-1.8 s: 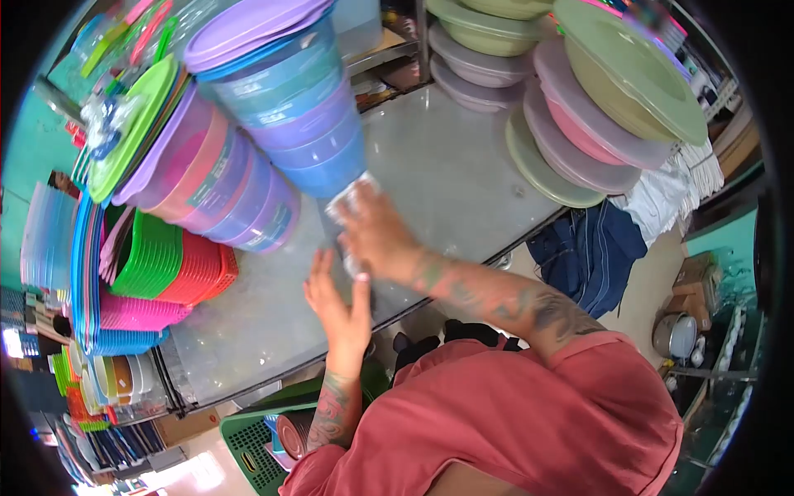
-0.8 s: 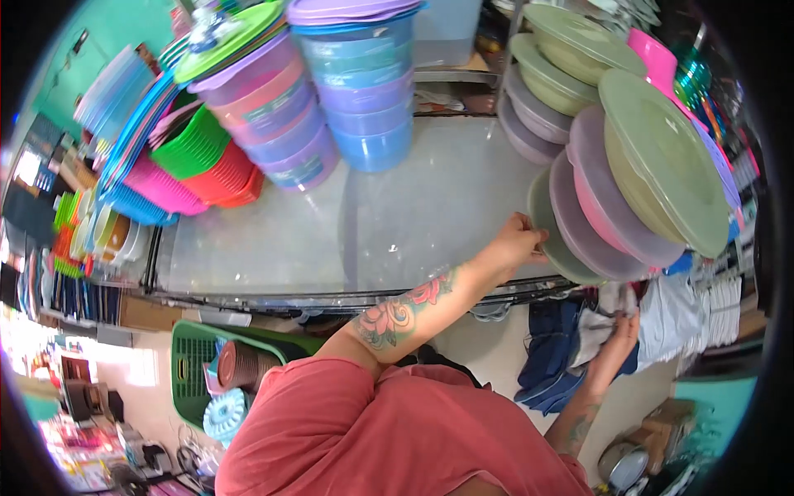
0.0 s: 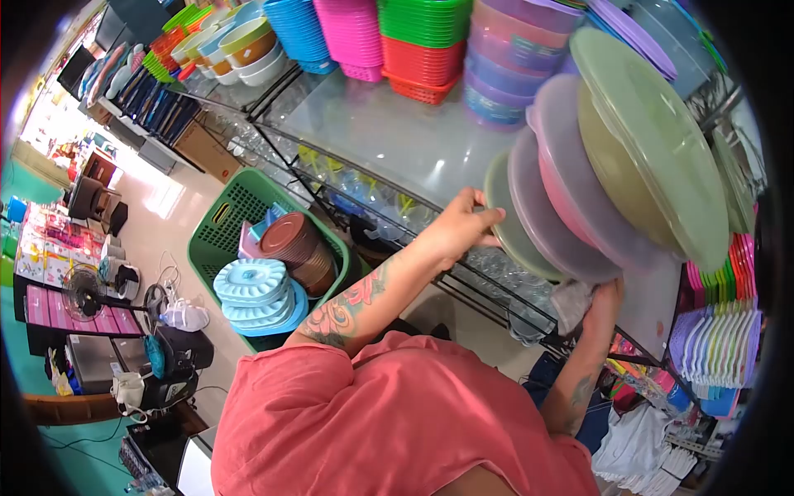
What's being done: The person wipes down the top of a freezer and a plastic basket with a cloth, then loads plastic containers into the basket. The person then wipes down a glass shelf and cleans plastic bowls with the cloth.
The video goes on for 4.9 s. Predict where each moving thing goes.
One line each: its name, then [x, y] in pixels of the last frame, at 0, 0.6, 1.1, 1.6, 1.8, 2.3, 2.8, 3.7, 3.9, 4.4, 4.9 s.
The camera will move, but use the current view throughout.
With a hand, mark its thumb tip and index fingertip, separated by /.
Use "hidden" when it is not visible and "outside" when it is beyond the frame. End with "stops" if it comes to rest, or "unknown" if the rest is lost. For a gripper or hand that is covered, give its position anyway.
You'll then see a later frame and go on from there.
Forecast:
white cleaning cloth: [572, 304] [478, 201] [513, 182] [649, 282] [669, 292] [667, 303] [630, 251] [629, 209] [673, 223] [629, 162] [610, 143]
stack of green and pink lidded bowls: [595, 174] [337, 54] [344, 23] stops
stack of green and lilac lidded bowls: [732, 180] [732, 180] [732, 180] [732, 180] [732, 180] [705, 211] [642, 170] [524, 106] stops
left hand: [504, 209]/[496, 206] [321, 143]/[324, 142] [348, 198]/[360, 217] [578, 245]/[573, 252] [644, 232]/[634, 228] [659, 236]/[649, 228] [560, 246]/[553, 226] [592, 285]/[593, 274] [601, 264]/[599, 239] [595, 264]/[596, 235] [593, 260]/[593, 235]
right hand: [603, 262]/[604, 249] [494, 177]/[504, 163] [495, 208]/[513, 182] [642, 299]/[650, 283] [661, 299]/[670, 294] [665, 320]/[667, 308] [622, 280]/[630, 259] [632, 230]/[632, 212] [675, 236]/[679, 223] [619, 170]/[623, 161] [601, 161]/[605, 142]

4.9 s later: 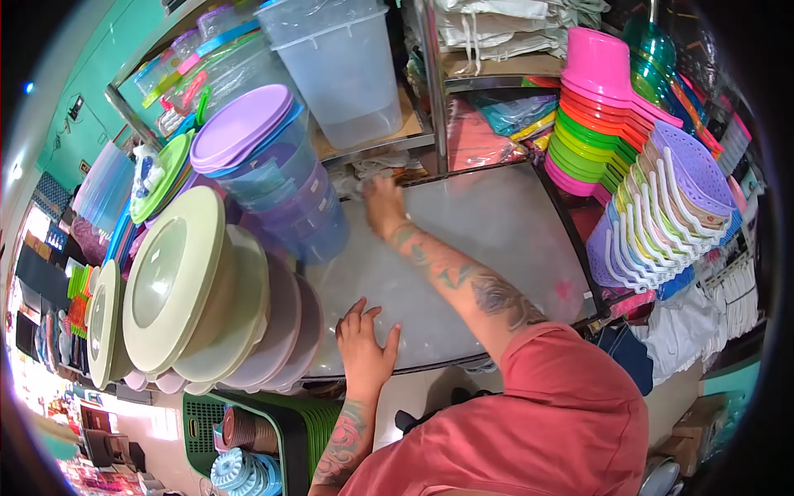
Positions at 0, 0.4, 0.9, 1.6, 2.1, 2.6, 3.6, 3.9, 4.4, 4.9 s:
white cleaning cloth: [372, 186] [404, 186] [519, 164] [585, 303] [427, 363] [395, 326] [394, 258] [449, 190] [380, 193] [462, 179]
left hand: [396, 330]/[377, 312] [394, 329]/[378, 313] [392, 331]/[378, 315] [396, 334]/[383, 317] [403, 345]/[400, 334] [401, 317]/[399, 306] [378, 343]/[357, 321] [384, 340]/[360, 320] [383, 341]/[366, 327] [385, 338]/[369, 325]
right hand: [376, 211]/[367, 190] [417, 195]/[408, 184] [531, 170]/[533, 161] [607, 317]/[607, 298] [429, 374]/[430, 351] [415, 337]/[417, 314] [393, 299]/[380, 270] [440, 206]/[440, 187] [373, 217]/[366, 197] [445, 190]/[448, 173]

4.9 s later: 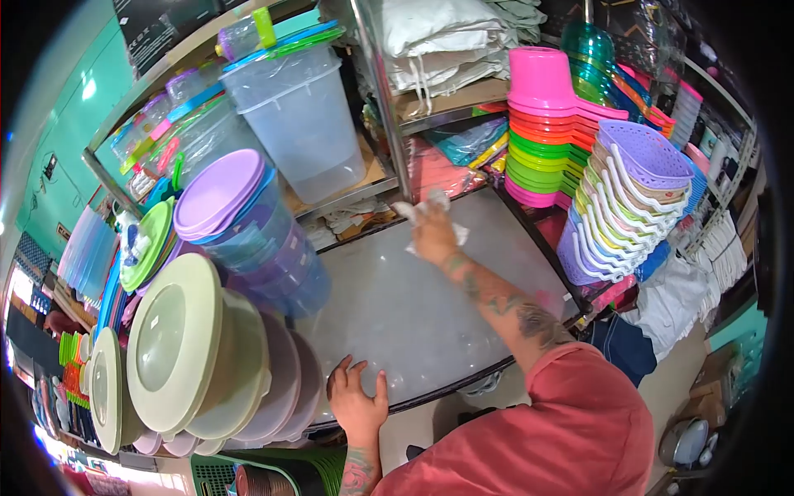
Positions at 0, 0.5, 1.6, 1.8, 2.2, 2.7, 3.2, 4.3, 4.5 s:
white cleaning cloth: [429, 215] [438, 210] [457, 199] [474, 194] [385, 231] [474, 193] [335, 245] [479, 189] [412, 220]
right hand: [415, 228]/[415, 211] [448, 221]/[439, 206] [443, 210]/[444, 200] [466, 203]/[466, 190] [390, 253]/[383, 236] [472, 203]/[470, 187] [334, 269]/[329, 254] [462, 197]/[468, 188] [388, 230]/[392, 220]

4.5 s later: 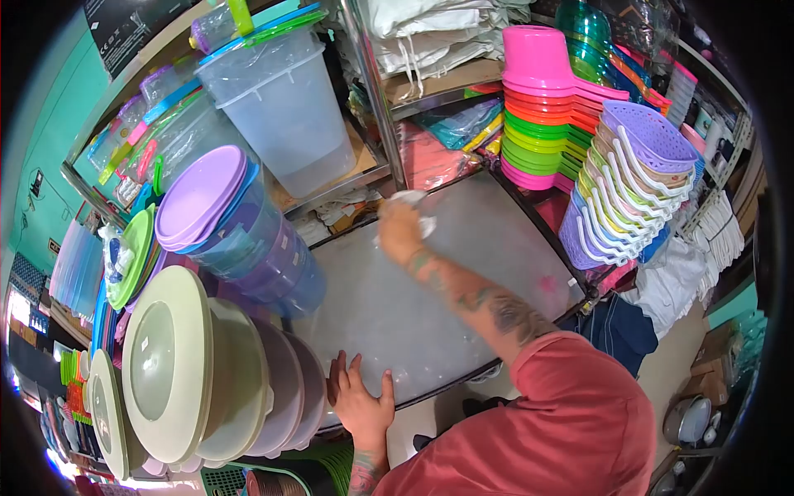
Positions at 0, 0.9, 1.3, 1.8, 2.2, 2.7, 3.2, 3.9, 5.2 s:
white cleaning cloth: [407, 208] [477, 179] [351, 244] [512, 197] [345, 320] [537, 258] [421, 360] [537, 241] [561, 344]
left hand: [386, 375]/[358, 359] [387, 374]/[356, 360] [385, 379]/[357, 364] [386, 377]/[355, 362] [385, 379]/[336, 362] [393, 395]/[348, 361] [377, 412]/[364, 370] [402, 391]/[373, 365] [389, 377]/[367, 363]
right hand: [382, 220]/[386, 210] [469, 189]/[469, 174] [336, 274]/[325, 253] [502, 221]/[504, 206] [354, 357]/[335, 337] [532, 284]/[534, 264] [429, 390]/[418, 376] [533, 246]/[531, 234] [548, 371]/[558, 365]

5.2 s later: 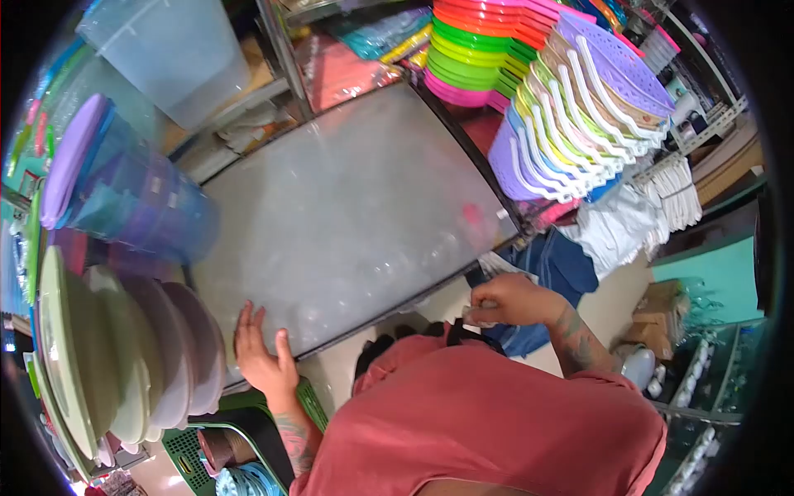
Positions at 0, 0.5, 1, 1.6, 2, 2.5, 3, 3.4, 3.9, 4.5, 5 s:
white cleaning cloth: [486, 288] [494, 207] [516, 218] [554, 235] [595, 221] [399, 147] [395, 82] [222, 169] [406, 88] [270, 251] [351, 229]
left hand: [283, 326]/[260, 310] [284, 322]/[261, 307] [409, 351]/[417, 345] [465, 264]/[471, 247] [475, 279]/[484, 277] [289, 325]/[260, 302] [286, 320]/[254, 303] [287, 320]/[255, 305] [283, 320]/[252, 306] [274, 331]/[223, 313] [261, 385]/[238, 324]
right hand: [471, 319]/[483, 311] [519, 147]/[505, 156] [564, 183]/[542, 189] [599, 202]/[579, 193] [656, 186]/[631, 167] [396, 182]/[395, 153] [367, 101]/[367, 92] [221, 200]/[214, 189] [400, 109]/[405, 98] [264, 285]/[248, 268] [369, 278]/[345, 251]

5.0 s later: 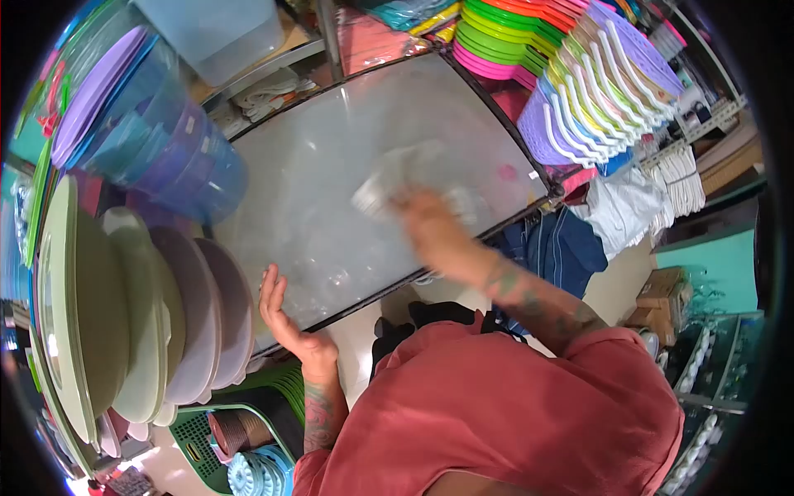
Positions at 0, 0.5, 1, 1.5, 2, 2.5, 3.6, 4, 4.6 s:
white cleaning cloth: [395, 181] [382, 261] [543, 177] [465, 83] [452, 62] [518, 141] [283, 320] [314, 323] [509, 218]
left hand: [310, 339]/[278, 275] [349, 296]/[340, 263] [438, 250]/[417, 219] [441, 251]/[417, 218] [439, 251]/[416, 220] [435, 253]/[417, 223] [317, 377]/[278, 365] [303, 380]/[268, 367] [309, 377]/[273, 370]
right hand: [412, 231]/[388, 203] [416, 294]/[395, 282] [548, 209]/[543, 186] [451, 96]/[451, 87] [446, 81]/[444, 73] [516, 178]/[519, 157] [299, 369]/[281, 348] [347, 352]/[315, 344] [493, 261]/[490, 236]

